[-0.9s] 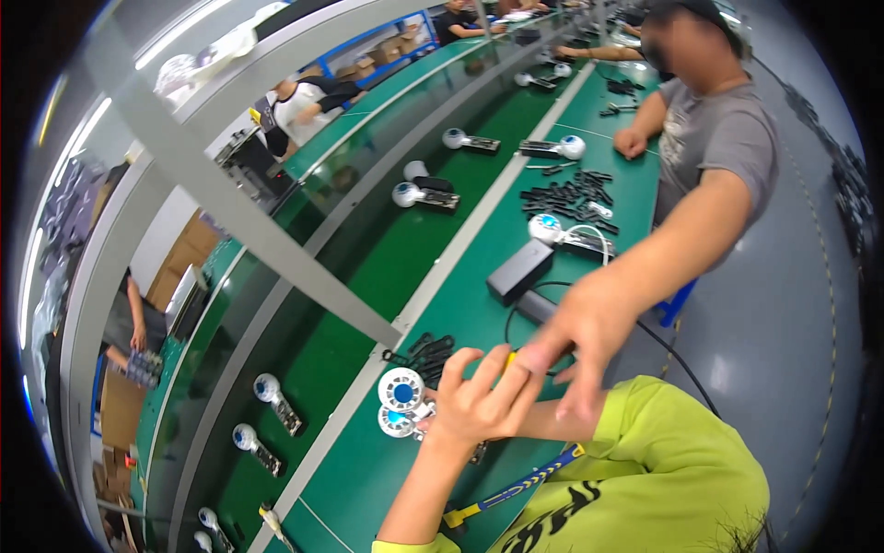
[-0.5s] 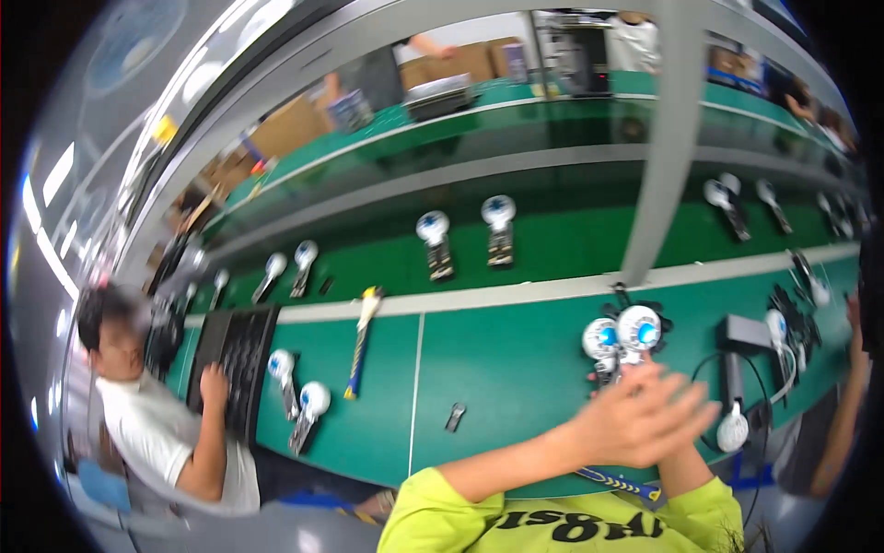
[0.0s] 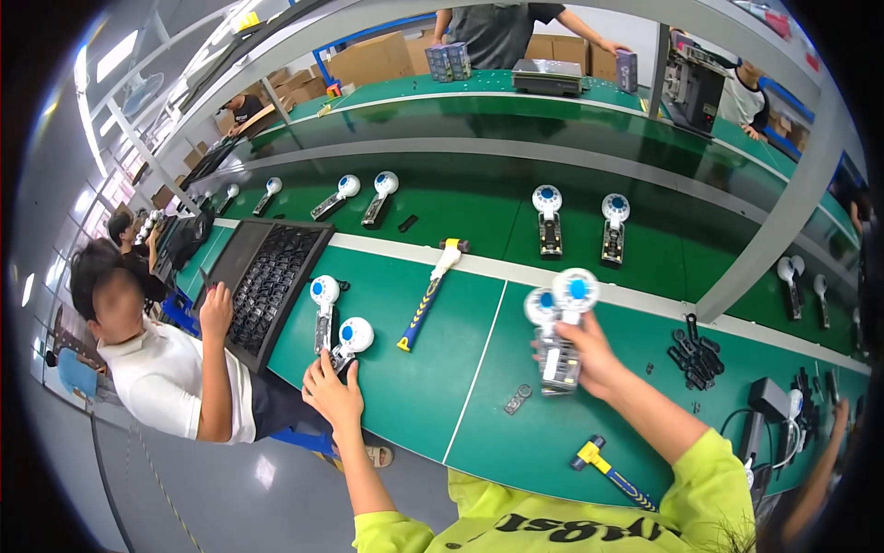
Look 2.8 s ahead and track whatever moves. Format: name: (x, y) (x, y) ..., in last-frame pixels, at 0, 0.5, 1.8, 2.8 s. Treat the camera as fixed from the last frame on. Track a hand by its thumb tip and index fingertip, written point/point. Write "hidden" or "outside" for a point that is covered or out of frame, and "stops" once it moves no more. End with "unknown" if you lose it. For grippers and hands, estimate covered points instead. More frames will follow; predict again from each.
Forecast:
white handheld fan with blue center: (546, 325) (404, 328) (396, 320) (396, 320)
white handheld fan with blue center: (570, 315) (505, 300) (519, 295) (519, 295)
white handheld fan with blue center: (613, 227) (613, 227) (632, 267) (577, 299)
small black plastic cover: (407, 223) (407, 223) (454, 214) (600, 315)
left hand: (351, 366)/(319, 350) (432, 375)/(424, 354) (447, 226)/(439, 221) (568, 336)/(559, 312)
right hand: (556, 325)/(557, 303) (495, 307)/(499, 301) (593, 313)/(601, 293) (550, 347)/(565, 310)

